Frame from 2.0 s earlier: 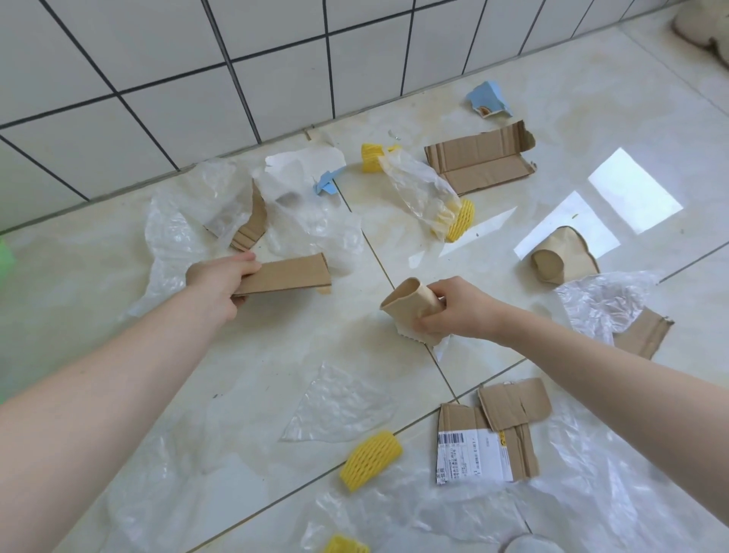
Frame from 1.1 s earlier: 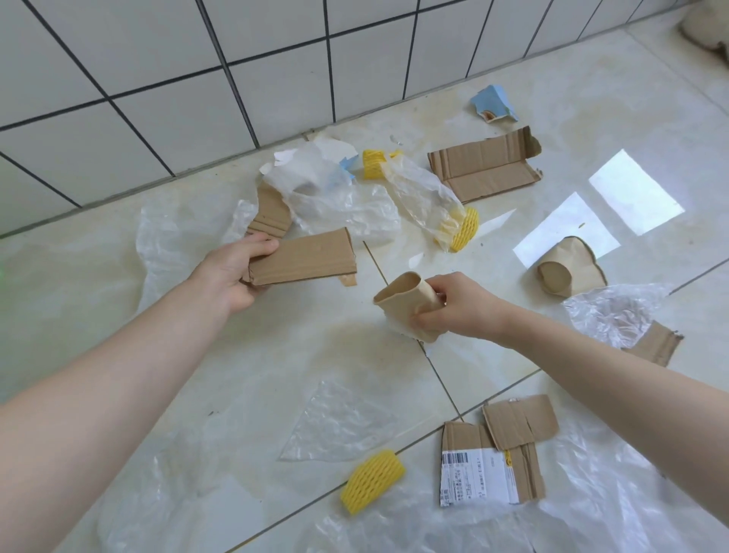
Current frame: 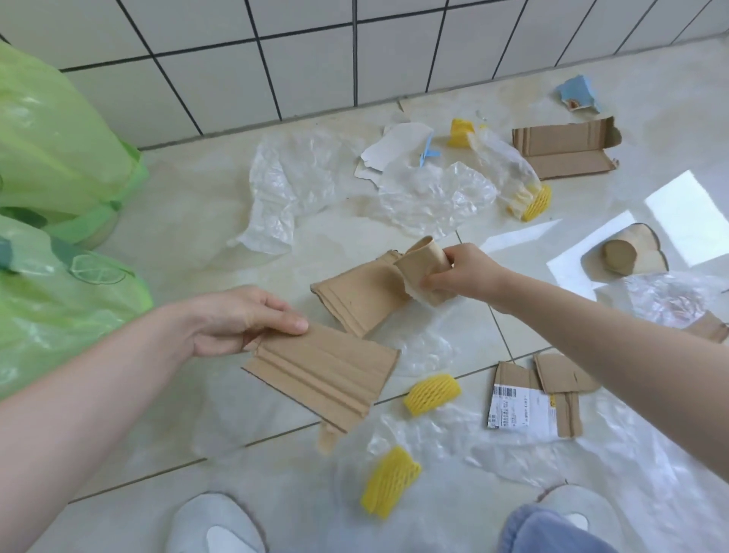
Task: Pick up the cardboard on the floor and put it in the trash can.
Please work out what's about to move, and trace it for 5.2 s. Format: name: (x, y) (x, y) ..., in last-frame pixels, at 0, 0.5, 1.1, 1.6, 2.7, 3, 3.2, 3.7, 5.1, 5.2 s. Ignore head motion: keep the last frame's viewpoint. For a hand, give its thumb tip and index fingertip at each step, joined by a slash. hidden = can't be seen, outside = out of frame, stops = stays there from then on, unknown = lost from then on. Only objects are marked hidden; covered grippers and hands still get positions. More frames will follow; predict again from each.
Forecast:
flat rectangular cardboard piece with tape tab: (323, 371) (362, 322) (347, 306) (83, 289) outside outside outside hidden hidden hidden
long creased cardboard piece: (362, 292) (370, 278) (354, 255) outside outside outside outside outside hidden hidden
squashed brown paper cup with white scrap: (423, 270) (424, 268) (415, 246) (224, 209) outside outside outside outside hidden hidden
left hand: (308, 349)/(307, 341) (345, 309)/(333, 292) (347, 308)/(341, 293) (59, 289)/(42, 266) outside outside outside outside (535, 396)/(538, 357) (524, 400)/(529, 359)
right hand: (425, 283)/(434, 278) (418, 279)/(434, 277) (409, 258)/(414, 245) (222, 224)/(225, 190) outside outside outside (29, 233)/(21, 181) (584, 398)/(572, 346) (583, 396)/(574, 351)

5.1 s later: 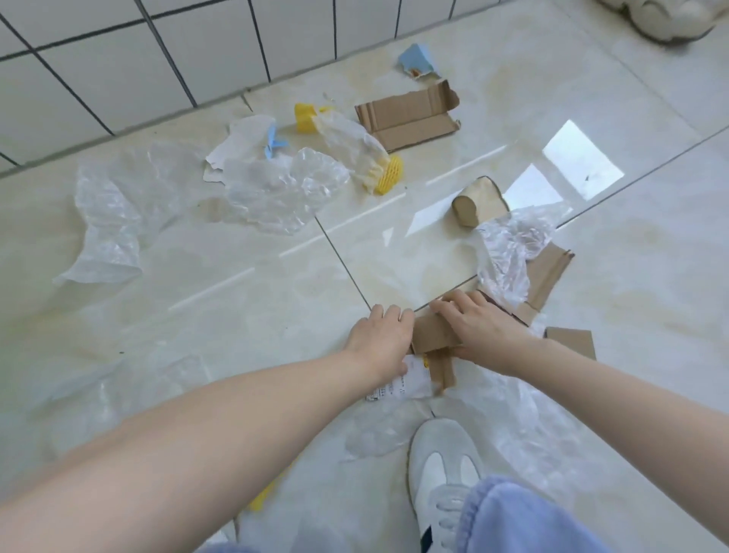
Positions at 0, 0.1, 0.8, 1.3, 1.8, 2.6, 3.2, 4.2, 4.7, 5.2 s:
cardboard piece with shipping label: (412, 374) (404, 379) (398, 221) (405, 141) (407, 128) (404, 87) (319, 200) outside outside outside
small rounded-corner cardboard flap: (435, 332) (429, 334) (478, 190) (472, 178) (465, 180) (454, 158) (394, 192) outside outside outside
crumpled brown paper cup: (480, 203) (480, 203) (480, 203) (468, 207) (463, 200) (444, 182) (384, 225) outside outside outside
long folded cardboard box panel: (408, 116) (408, 116) (408, 116) (408, 116) (428, 121) (437, 71) (363, 172) (7, 263) outside outside
clear plastic sleeve bag: (352, 146) (352, 146) (352, 146) (352, 146) (352, 146) (378, 149) hidden (170, 241) hidden hidden
left hand: (405, 360)/(402, 322) (396, 366)/(395, 326) (384, 227)/(388, 218) (401, 133)/(394, 136) (403, 111)/(389, 108) (397, 82)/(395, 84) (314, 196)/(312, 189) outside outside outside
right hand: (449, 350)/(434, 304) (447, 349)/(436, 308) (470, 218)/(490, 202) (459, 195)/(491, 188) (455, 194)/(481, 185) (443, 174)/(463, 168) (384, 206)/(401, 200) outside outside outside

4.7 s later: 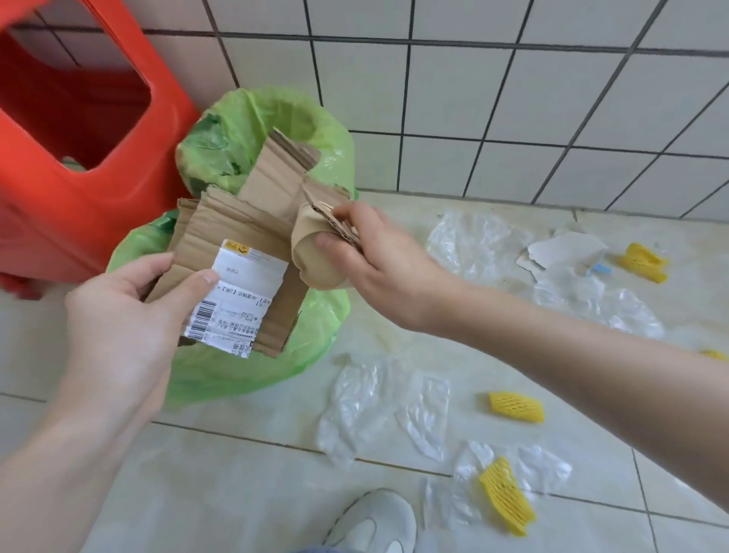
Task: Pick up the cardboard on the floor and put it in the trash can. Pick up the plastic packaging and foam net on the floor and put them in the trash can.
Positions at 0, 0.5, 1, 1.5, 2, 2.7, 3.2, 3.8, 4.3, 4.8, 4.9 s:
cardboard piece with shipping label: (231, 279) (139, 283) (184, 288) (176, 285) (168, 266) (170, 258) (173, 265) (198, 276) (198, 276) hidden hidden
small rounded-corner cardboard flap: (333, 219) (206, 259) (205, 301) (221, 304) (215, 333) (187, 316) (206, 311) (226, 313) (226, 313) hidden hidden
crumpled brown paper cup: (319, 253) (202, 286) (205, 252) hidden hidden hidden hidden (225, 274) (255, 281) hidden hidden
long folded cardboard box panel: (282, 194) (158, 187) (181, 211) (174, 215) (173, 215) (137, 198) (138, 203) (175, 217) (175, 217) hidden hidden
left hand: (215, 267)/(208, 241) (126, 285)/(104, 268) (192, 300)/(161, 302) (183, 269)/(166, 251) (182, 275)/(161, 253) (171, 266)/(126, 256) (168, 259)/(66, 189) (195, 280)/(145, 213) (389, 324)/(397, 277) (619, 441)/(635, 428) (630, 439)/(644, 431)
right hand: (322, 231)/(324, 219) (198, 280)/(222, 247) (218, 311)/(207, 248) (218, 305)/(238, 246) (204, 292)/(180, 257) (193, 301)/(217, 281) (218, 297)/(204, 232) (240, 287)/(240, 224) (534, 381)/(510, 322) (714, 485)/(698, 451) outside/(716, 463)

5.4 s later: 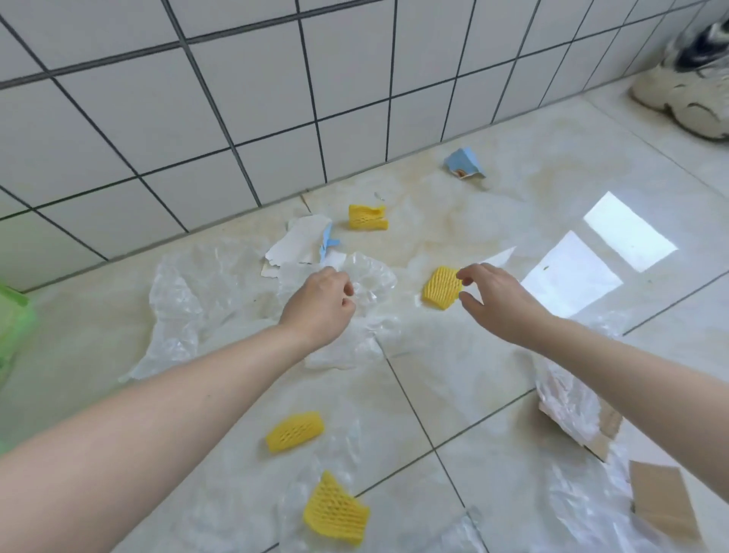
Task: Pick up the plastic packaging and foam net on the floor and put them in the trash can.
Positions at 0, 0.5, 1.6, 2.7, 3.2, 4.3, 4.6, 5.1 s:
large torn blue and white snack carton: (301, 243) (301, 243) (320, 259) (288, 265) (289, 268) (352, 293) (404, 352) (525, 408)
small torn blue carton piece: (464, 163) (464, 163) (439, 171) (322, 245) (324, 259) (492, 277) (572, 353) (684, 459)
left hand: (343, 294)/(349, 291) (334, 246)/(320, 217) (300, 245)/(312, 240) (288, 259)/(266, 261) (288, 257)/(272, 256) (348, 287)/(336, 268) (408, 350)/(398, 329) (528, 408)/(518, 401)
right hand: (464, 293)/(461, 276) (448, 210)/(456, 185) (429, 193)/(436, 166) (311, 252)/(331, 241) (315, 267)/(327, 238) (476, 292)/(474, 279) (562, 372)/(560, 360) (659, 472)/(670, 462)

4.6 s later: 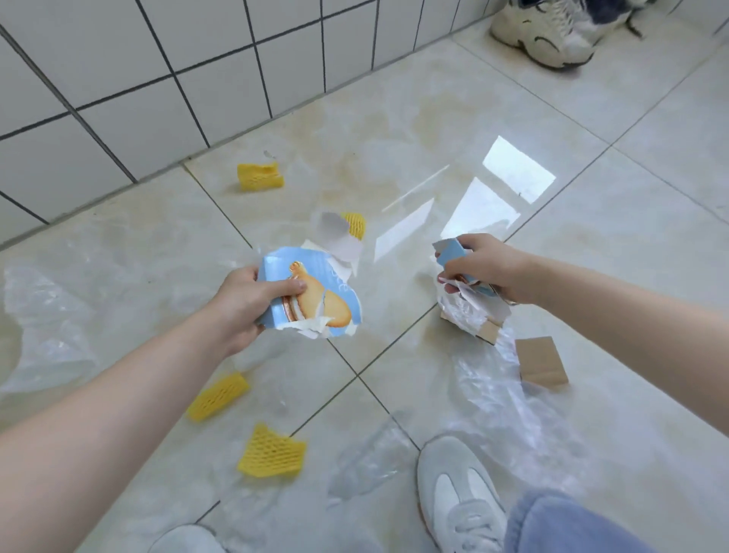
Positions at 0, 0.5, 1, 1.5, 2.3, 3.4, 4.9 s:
large torn blue and white snack carton: (310, 293) (426, 317) (456, 310) (437, 293) (431, 312) (422, 332) (220, 357)
small torn blue carton piece: (454, 260) (552, 327) (552, 348) (554, 361) (553, 379) (555, 342) (327, 242)
small square cardboard piece: (541, 361) (541, 361) (535, 366) (541, 380) (548, 406) (548, 376) (297, 286)
ridged cardboard strip: (484, 327) (484, 327) (484, 327) (493, 278) (486, 290) (468, 294) (235, 281)
left hand: (307, 286)/(298, 271) (425, 314)/(419, 313) (460, 307)/(454, 307) (437, 297)/(426, 295) (437, 307)/(427, 303) (427, 321)/(412, 310) (196, 362)/(194, 350)
right hand: (447, 276)/(444, 267) (532, 340)/(541, 332) (554, 361)/(546, 334) (558, 394)/(546, 352) (549, 400)/(540, 372) (546, 361)/(547, 339) (300, 261)/(307, 239)

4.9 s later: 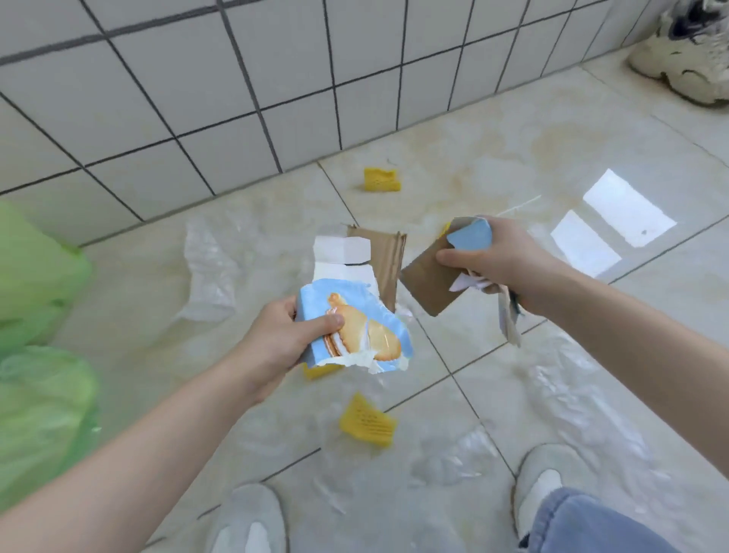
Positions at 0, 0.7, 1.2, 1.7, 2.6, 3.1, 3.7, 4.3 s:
large torn blue and white snack carton: (353, 323) outside outside outside outside outside outside hidden
small torn blue carton piece: (470, 239) outside outside outside outside outside stops
small square cardboard piece: (435, 274) outside outside hidden hidden hidden hidden hidden
ridged cardboard strip: (383, 260) outside outside outside outside outside outside hidden
yellow foam net: (368, 421) (368, 421) (368, 421) (368, 421) (368, 421) (368, 421) (368, 421) (361, 398)
crumpled clear plastic wrapper: hidden (156, 472) (156, 472) (156, 472) (156, 472) (156, 472) (161, 448) (165, 426)
small clear plastic film: hidden (234, 473) (234, 473) (234, 473) (234, 473) (234, 473) (234, 473) (325, 418)
left hand: (342, 320)/(340, 311) outside outside outside outside outside (126, 462)/(140, 444) (158, 450)/(187, 401)
right hand: (442, 252)/(447, 235) outside outside outside outside outside (266, 394)/(275, 388) (384, 408)/(356, 397)

